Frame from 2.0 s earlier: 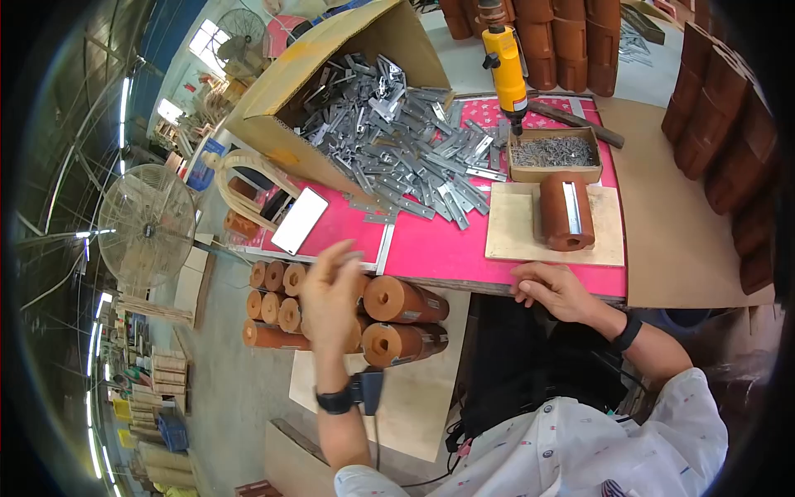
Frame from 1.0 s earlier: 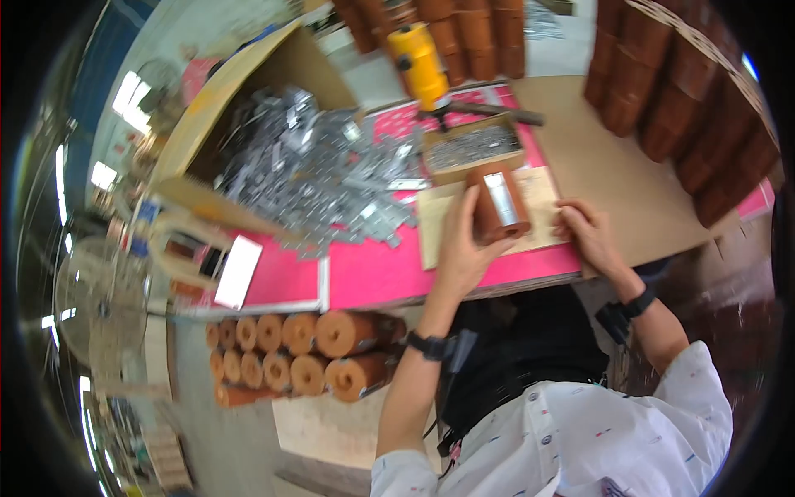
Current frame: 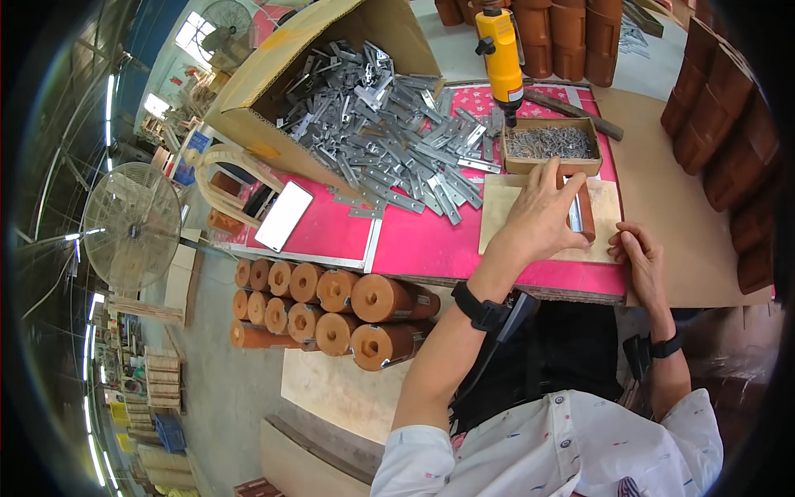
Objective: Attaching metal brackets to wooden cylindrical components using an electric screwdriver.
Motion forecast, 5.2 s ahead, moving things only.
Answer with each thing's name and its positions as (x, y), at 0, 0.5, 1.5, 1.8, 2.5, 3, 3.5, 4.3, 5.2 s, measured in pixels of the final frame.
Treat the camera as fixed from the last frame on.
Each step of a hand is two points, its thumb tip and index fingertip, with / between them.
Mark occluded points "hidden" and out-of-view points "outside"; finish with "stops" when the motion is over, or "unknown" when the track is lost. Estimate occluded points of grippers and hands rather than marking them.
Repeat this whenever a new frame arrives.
brown wooden cylinder: (574, 209) (575, 210) (571, 210) (557, 209) stops
yellow power screwdriver: (501, 57) (501, 57) (501, 57) (501, 57) (501, 57) (533, 49) (667, 120) (685, 178) (669, 171)
left hand: (581, 246)/(578, 174) (578, 244)/(583, 177) (557, 245)/(575, 175) (543, 247)/(531, 165) (553, 247)/(547, 170) (558, 246)/(545, 171) (554, 249)/(542, 168) (470, 206)/(450, 174) (547, 234)/(549, 181)
right hand: (625, 233)/(615, 226) (624, 229)/(614, 222) (614, 235)/(603, 228) (612, 236)/(602, 229) (547, 88)/(566, 51) (518, 67)/(531, 23) (620, 121)/(636, 86) (654, 179)/(658, 139) (629, 179)/(638, 149)

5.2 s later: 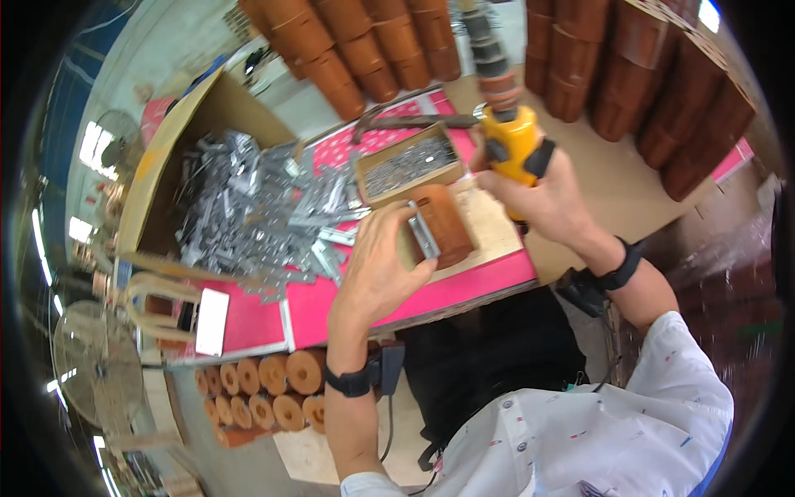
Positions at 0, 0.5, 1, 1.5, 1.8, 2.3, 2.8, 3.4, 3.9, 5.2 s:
yellow power screwdriver: (513, 154) (540, 142) (520, 142) (501, 115) (482, 110) (468, 123) (459, 127) (436, 133) (381, 134) (396, 79)
flat metal bracket: (422, 232) (443, 233) stops
small metal screw: hidden hidden hidden hidden hidden hidden (394, 161) (399, 223) (410, 229) (423, 219)
left hand: (429, 260)/(412, 210) (437, 263)/(431, 216) (437, 255)/(414, 188) (401, 204)/(384, 174) (424, 174)/(421, 163) (417, 175)/(418, 173) (392, 165)/(394, 158) (413, 215)/(412, 205) (426, 224)/(419, 208) (425, 229)/(413, 205)
right hand: (479, 179)/(483, 141) (483, 182)/(489, 139) (471, 188)/(474, 140) (462, 170)/(462, 128) (467, 150)/(466, 125) (475, 150)/(471, 113) (468, 146)/(466, 112) (447, 139)/(443, 96) (419, 116)/(416, 96) (343, 135)/(365, 99)

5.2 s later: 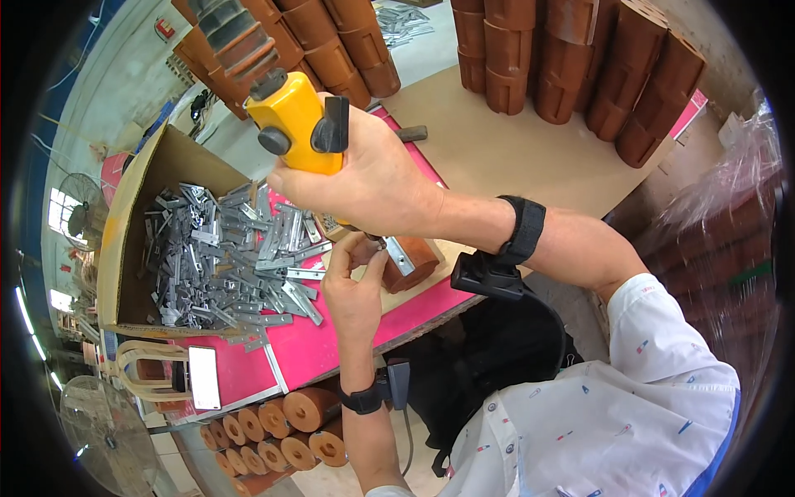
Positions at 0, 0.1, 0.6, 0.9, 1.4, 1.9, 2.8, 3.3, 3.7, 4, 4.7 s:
yellow power screwdriver: (304, 134) (297, 130) (297, 133) (285, 139) (292, 142) (290, 151) (302, 162) (316, 150) (343, 155) (350, 147) (342, 148)
left hand: (383, 254)/(366, 233) (382, 255)/(367, 235) (382, 253)/(367, 233) (376, 241)/(365, 224) (378, 238)/(364, 223) (380, 238)/(366, 230) (420, 276)/(370, 230) (384, 256)/(355, 224) (357, 190)/(357, 187) (368, 187)/(364, 180) (339, 231)/(338, 226)
right hand: (277, 188)/(294, 144) (274, 184)/(293, 139) (276, 188)/(285, 143) (270, 185)/(282, 138) (278, 186)/(290, 138) (282, 194)/(291, 141) (290, 209)/(292, 149) (298, 192)/(301, 140) (309, 191)/(312, 158) (319, 185)/(321, 158) (312, 180)/(317, 162)

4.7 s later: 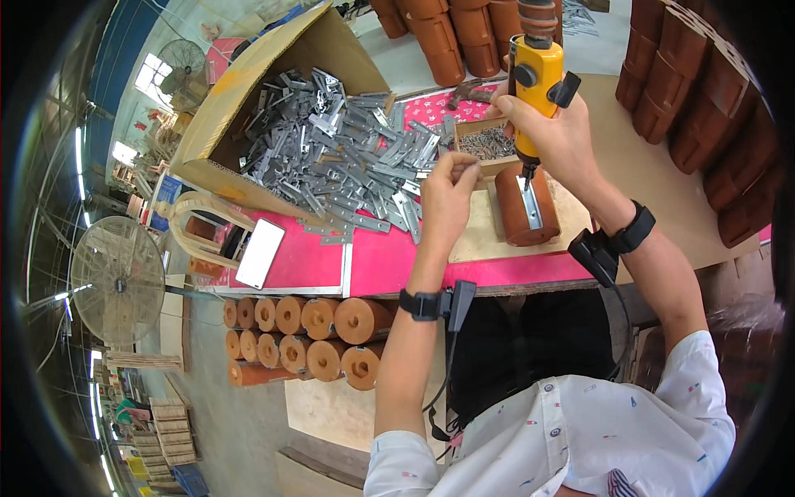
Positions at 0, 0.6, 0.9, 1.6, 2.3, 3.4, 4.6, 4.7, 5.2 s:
brown wooden cylinder: (528, 205) (528, 205) (528, 205) (528, 205) (528, 205) (530, 211) (515, 222) (515, 220) (528, 206)
yellow power screwdriver: (537, 91) (546, 68) (536, 75) (526, 84) (522, 90) (551, 110) (520, 111) (515, 102) (617, 110)
small metal screw: (477, 163) (515, 210) (521, 212) (522, 211) hidden hidden hidden hidden hidden
left hand: (475, 167)/(475, 162) (513, 217)/(504, 187) (517, 219)/(507, 188) (517, 213)/(510, 189) (514, 215)/(511, 192) (535, 245)/(510, 168) (529, 241)/(507, 186) (526, 242)/(502, 184) (522, 242)/(527, 167)
right hand: (501, 103)/(506, 92) (507, 92)/(506, 62) (503, 106)/(504, 78) (496, 111)/(506, 81) (495, 126)/(501, 84) (504, 137)/(514, 103) (489, 150)/(504, 92) (491, 139)/(505, 90) (611, 139)/(605, 95)

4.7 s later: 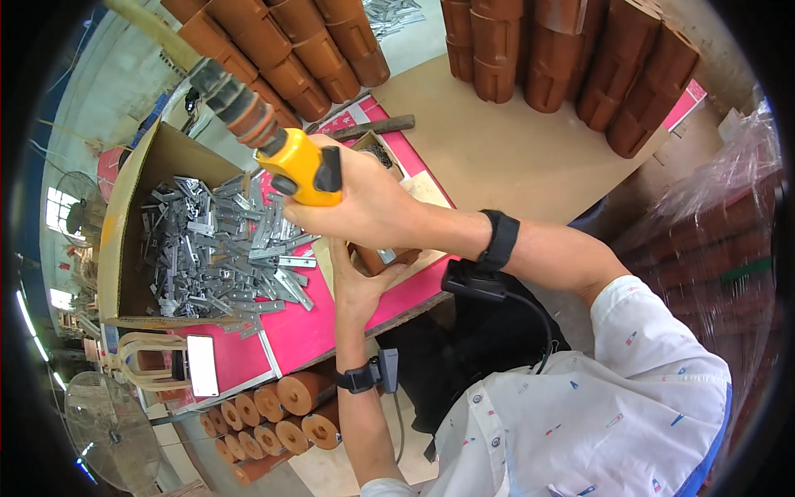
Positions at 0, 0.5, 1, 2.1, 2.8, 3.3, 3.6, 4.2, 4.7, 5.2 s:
brown wooden cylinder: (384, 251) (386, 236) (381, 234) (306, 461) (290, 445) (286, 458) hidden hidden hidden hidden
yellow power screwdriver: (302, 170) (406, 116) (426, 132) (453, 119) (469, 130) (438, 153) (435, 128) (516, 101) (539, 118) (479, 116)
flat metal bracket: (386, 253) (379, 237) (407, 224) hidden hidden hidden hidden hidden hidden hidden
brown wooden cylinder: hidden hidden hidden hidden hidden outside outside outside outside (332, 197)
left hand: (403, 265)/(358, 224) (394, 272)/(369, 201) (396, 272)/(375, 207) (300, 476)/(308, 467) (288, 458)/(289, 447) (281, 473)/(275, 473) (244, 415)/(238, 408) (506, 27)/outside (507, 10)/outside (287, 208)/(303, 192)
right hand: (291, 222)/(291, 161) (404, 157)/(390, 107) (415, 170)/(399, 115) (427, 125)/(414, 92) (436, 133)/(430, 101) (407, 181)/(402, 133) (413, 158)/(405, 117) (499, 129)/(494, 72) (522, 148)/(518, 88) (457, 154)/(450, 92)

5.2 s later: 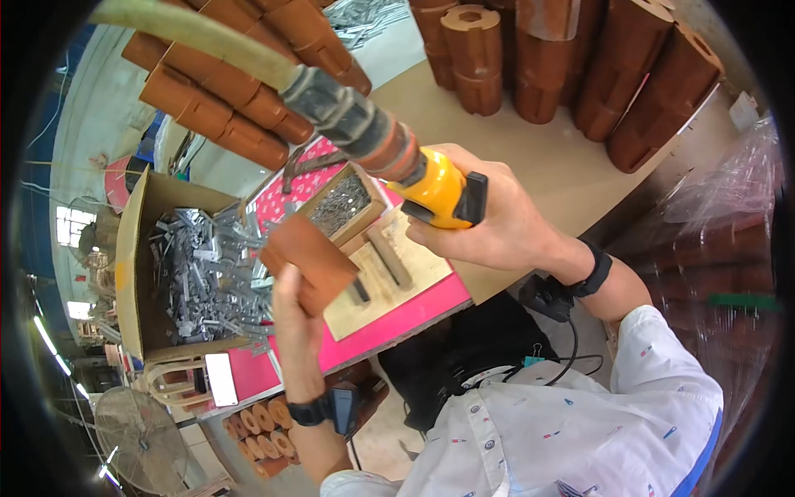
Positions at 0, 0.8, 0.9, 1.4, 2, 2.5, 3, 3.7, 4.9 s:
yellow power screwdriver: (437, 190) (371, 218) (370, 222) (382, 219) (380, 216) (373, 215) (373, 213) (363, 219) (380, 205)
brown wooden cylinder: (309, 262) (365, 274) stops
flat metal bracket: hidden (293, 297) (293, 297) (297, 277) (306, 272) (283, 261) (327, 246) (344, 270) (331, 281)
left hand: (274, 265)/(291, 240) (359, 266)/(334, 255) (359, 265)/(331, 256) (304, 276)/(299, 265) (306, 278)/(305, 269) (301, 265)/(285, 245) (339, 235)/(327, 211) (350, 255)/(338, 230) (335, 210)/(337, 206)
right hand: (414, 234)/(404, 165) (349, 262)/(341, 209) (346, 265)/(339, 213) (354, 260)/(346, 207) (354, 257)/(350, 207) (350, 255)/(346, 210) (352, 253)/(342, 208) (345, 261)/(337, 218) (354, 237)/(342, 185)

